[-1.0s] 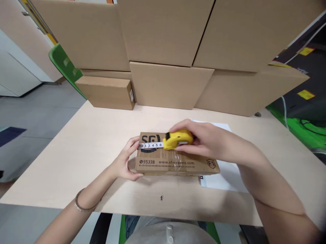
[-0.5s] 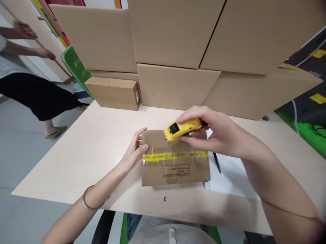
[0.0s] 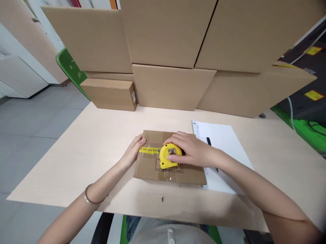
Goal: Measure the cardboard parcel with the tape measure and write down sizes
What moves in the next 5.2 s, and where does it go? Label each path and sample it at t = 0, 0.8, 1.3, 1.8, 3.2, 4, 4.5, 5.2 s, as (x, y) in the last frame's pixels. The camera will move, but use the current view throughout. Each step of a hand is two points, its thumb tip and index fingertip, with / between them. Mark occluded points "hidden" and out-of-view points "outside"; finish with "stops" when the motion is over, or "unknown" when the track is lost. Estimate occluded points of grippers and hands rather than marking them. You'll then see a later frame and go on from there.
black pen: (211, 150) (217, 151) (238, 174) (237, 175) (234, 175) (236, 173) (235, 174) (213, 156)
left hand: (145, 138)/(151, 136) (135, 139)/(136, 132) unknown
right hand: (165, 158)/(163, 150) (211, 161)/(216, 167) (204, 172)/(215, 177) (204, 173)/(219, 178) (205, 173)/(215, 179) (206, 174)/(217, 178) (204, 173)/(215, 179) (213, 154)/(224, 166)

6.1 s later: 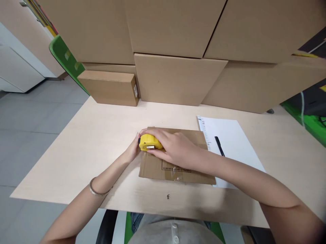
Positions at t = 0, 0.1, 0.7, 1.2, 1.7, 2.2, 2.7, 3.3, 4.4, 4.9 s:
cardboard parcel with yellow tape: (176, 155) (177, 155) (175, 154) (176, 155) (176, 155) (176, 154) (176, 153) (177, 153) (182, 157) (187, 162)
yellow tape measure: (150, 142) (155, 143) (226, 149) (153, 143) (213, 180) (198, 146) (192, 117) (196, 117) (243, 146) (181, 137)
left hand: (138, 131)/(154, 131) (140, 134)/(155, 133) (148, 141)/(155, 134) (140, 134)/(154, 132) (182, 201)/(188, 171) (189, 201)/(204, 181) (191, 205)/(202, 180) (191, 206)/(202, 181) (147, 143)/(150, 124) (150, 183)/(139, 140)
right hand: (149, 150)/(142, 134) (152, 151)/(144, 134) (224, 159)/(221, 145) (153, 148)/(143, 137) (216, 184)/(209, 184) (207, 146)/(194, 148) (187, 116)/(181, 111) (214, 141)/(200, 133) (244, 152)/(235, 148) (179, 150)/(169, 127)

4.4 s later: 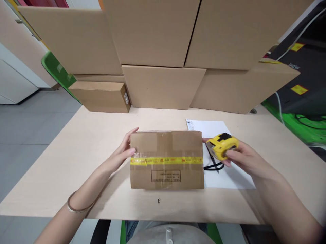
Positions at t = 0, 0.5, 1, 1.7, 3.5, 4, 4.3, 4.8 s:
cardboard parcel with yellow tape: (167, 160) (173, 164) (172, 164) (171, 163) hidden (163, 151) stops
yellow tape measure: (224, 146) (162, 140) (194, 154) (228, 148) (155, 150) stops
black pen: (211, 156) (211, 156) (211, 156) (211, 156) (211, 156) (210, 142) (216, 117) (209, 118)
left hand: (134, 148)/(139, 129) (138, 188)/(126, 146) (138, 189)/(137, 158) (139, 187)/(138, 157) unknown
right hand: (221, 151)/(216, 148) (156, 152)/(148, 132) (193, 163)/(178, 150) (226, 155)/(218, 146) (185, 127)/(192, 134) (210, 146)/(215, 155) (199, 119)/(204, 123) (189, 123)/(196, 125)

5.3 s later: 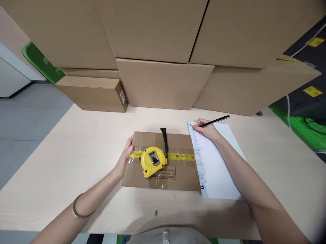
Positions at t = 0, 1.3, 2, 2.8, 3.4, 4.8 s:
yellow tape measure: (153, 161) (153, 161) (153, 161) (153, 161) (153, 161) (203, 149)
black pen: (212, 121) (212, 122) (212, 121) (213, 120) (204, 133) (206, 148)
right hand: (190, 125)/(195, 128) (190, 125)/(199, 128) (191, 125)/(190, 122) (191, 125)/(191, 123) (202, 137)/(207, 143) (194, 157)/(191, 146)

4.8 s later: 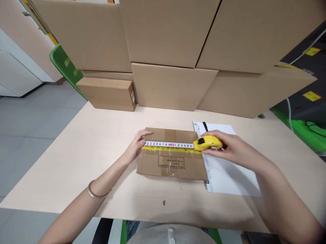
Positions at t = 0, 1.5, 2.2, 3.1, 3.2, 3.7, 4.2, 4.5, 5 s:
yellow tape measure: (208, 143) (196, 177) (183, 120) (210, 144) (208, 148) (231, 137) (154, 144) (219, 146) (229, 147)
left hand: (144, 139)/(151, 133) (177, 183)/(178, 172) (180, 195)/(192, 178) (148, 136)/(155, 137) (150, 135)/(159, 138) (145, 169)/(142, 140) (143, 173)/(137, 138) (143, 173)/(145, 144) (144, 173)/(145, 144)
right hand: (200, 150)/(197, 140) (204, 175)/(192, 178) (184, 121)/(178, 121) (210, 138)/(208, 145) (208, 140)/(203, 147) (225, 141)/(220, 133) (150, 154)/(156, 145) (217, 156)/(218, 149) (222, 155)/(231, 152)

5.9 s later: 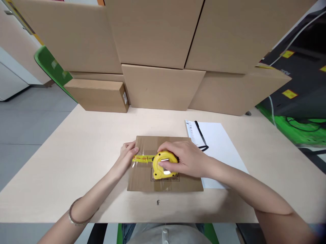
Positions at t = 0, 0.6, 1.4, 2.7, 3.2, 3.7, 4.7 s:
yellow tape measure: (165, 165) (165, 162) (165, 162) (165, 162) (165, 162) (165, 161) (211, 153)
black pen: (201, 134) (200, 131) (218, 136) (215, 136) (196, 134) stops
right hand: (158, 162)/(158, 155) (200, 132)/(206, 138) (193, 139)/(200, 140) (194, 140)/(202, 141) (195, 139)/(205, 146) (166, 175)/(159, 146) (203, 160)/(199, 153)

